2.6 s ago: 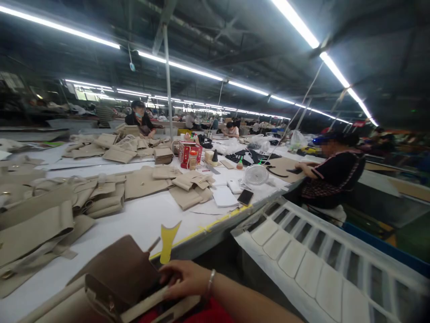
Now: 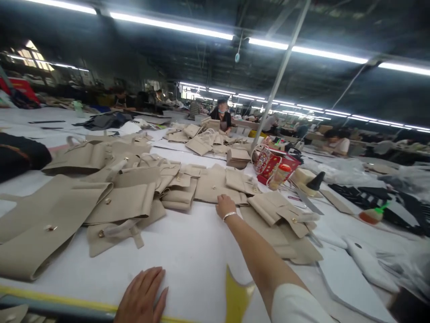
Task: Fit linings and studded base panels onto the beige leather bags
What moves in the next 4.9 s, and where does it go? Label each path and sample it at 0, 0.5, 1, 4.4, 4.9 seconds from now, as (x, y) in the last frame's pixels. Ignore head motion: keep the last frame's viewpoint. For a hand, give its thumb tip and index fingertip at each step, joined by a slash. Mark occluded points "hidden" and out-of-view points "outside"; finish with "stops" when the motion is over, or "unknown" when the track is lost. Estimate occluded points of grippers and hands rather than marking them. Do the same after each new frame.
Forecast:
beige leather bag shell with clasp: (216, 186) (217, 186) (225, 169) hidden hidden
right hand: (217, 205)/(217, 198) (195, 199)/(192, 188) (234, 154)/(233, 157) unknown

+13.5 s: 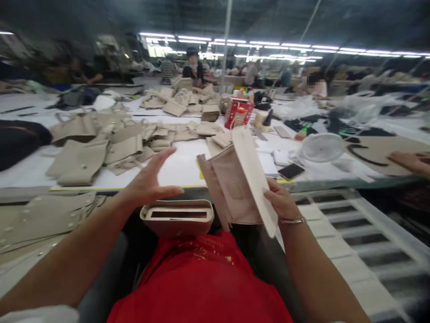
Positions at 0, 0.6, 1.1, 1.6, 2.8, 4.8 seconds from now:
beige leather bag shell with clasp: (177, 223) (177, 223) (177, 223) (175, 221) (172, 216) (190, 219)
bag lining with cream base: (241, 182) (169, 169) (161, 183) (167, 200) (164, 210) (185, 208)
left hand: (181, 186)/(176, 153) (154, 172)/(149, 172) (145, 188)/(140, 191) (134, 197)/(136, 189) (178, 234)/(177, 218) (185, 216)/(195, 209)
right hand: (262, 192)/(253, 180) (182, 195)/(190, 162) (185, 200)/(184, 172) (186, 209)/(183, 187) (177, 218)/(176, 196) unknown

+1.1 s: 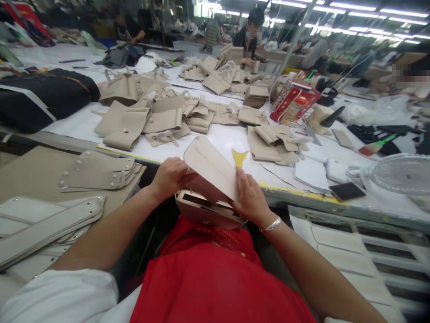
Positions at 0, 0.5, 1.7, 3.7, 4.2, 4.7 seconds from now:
beige leather bag shell with clasp: (208, 214) (208, 212) (203, 204) (219, 212) (216, 214) (208, 214)
bag lining with cream base: (210, 173) (209, 191) (202, 200) (224, 204) (217, 201) (211, 204)
left hand: (196, 175)/(187, 176) (180, 181)/(180, 171) (215, 230)/(214, 211) (224, 213)/(234, 208) (193, 188)/(190, 176) (182, 191)/(177, 196)
right hand: (229, 198)/(237, 167) (228, 207)/(230, 182) (217, 213)/(216, 188) unknown

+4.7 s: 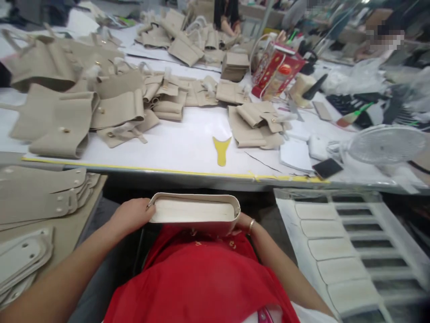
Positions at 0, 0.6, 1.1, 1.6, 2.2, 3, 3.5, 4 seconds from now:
right hand: (234, 206)/(234, 218) (240, 215)/(242, 223) (241, 216)/(242, 223) (239, 216)/(238, 224) (237, 216)/(238, 217) (235, 215)/(239, 224) (237, 216)/(239, 224) unknown

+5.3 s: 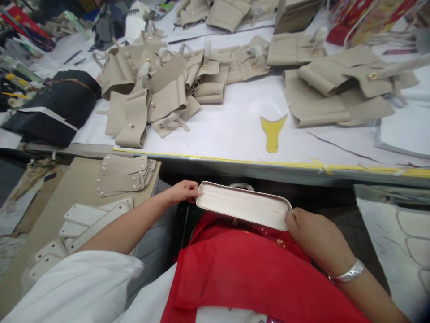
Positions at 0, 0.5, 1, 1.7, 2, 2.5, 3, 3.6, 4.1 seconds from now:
beige leather bag shell with clasp: (243, 209) (240, 208) (234, 205) (233, 206) (234, 206) (239, 212) (238, 208) (244, 221) (243, 224)
bag lining with cream base: (243, 206) (247, 208) (230, 203) (229, 204) (230, 204) (239, 209) (238, 206) (253, 214) (253, 217)
left hand: (205, 194)/(194, 194) (240, 215)/(236, 209) (266, 233)/(274, 222) (268, 240)/(273, 223) (272, 246)/(275, 224) (192, 185)/(189, 192) (204, 193)/(194, 195) (262, 203)/(266, 202) (262, 208)/(268, 211)
right hand: (291, 219)/(295, 227) (287, 219)/(297, 228) (292, 218)/(295, 225) (284, 216)/(291, 222) (282, 217)/(292, 223) (274, 216)/(289, 225) (277, 213)/(291, 223) (279, 206)/(278, 206) (286, 211)/(284, 207)

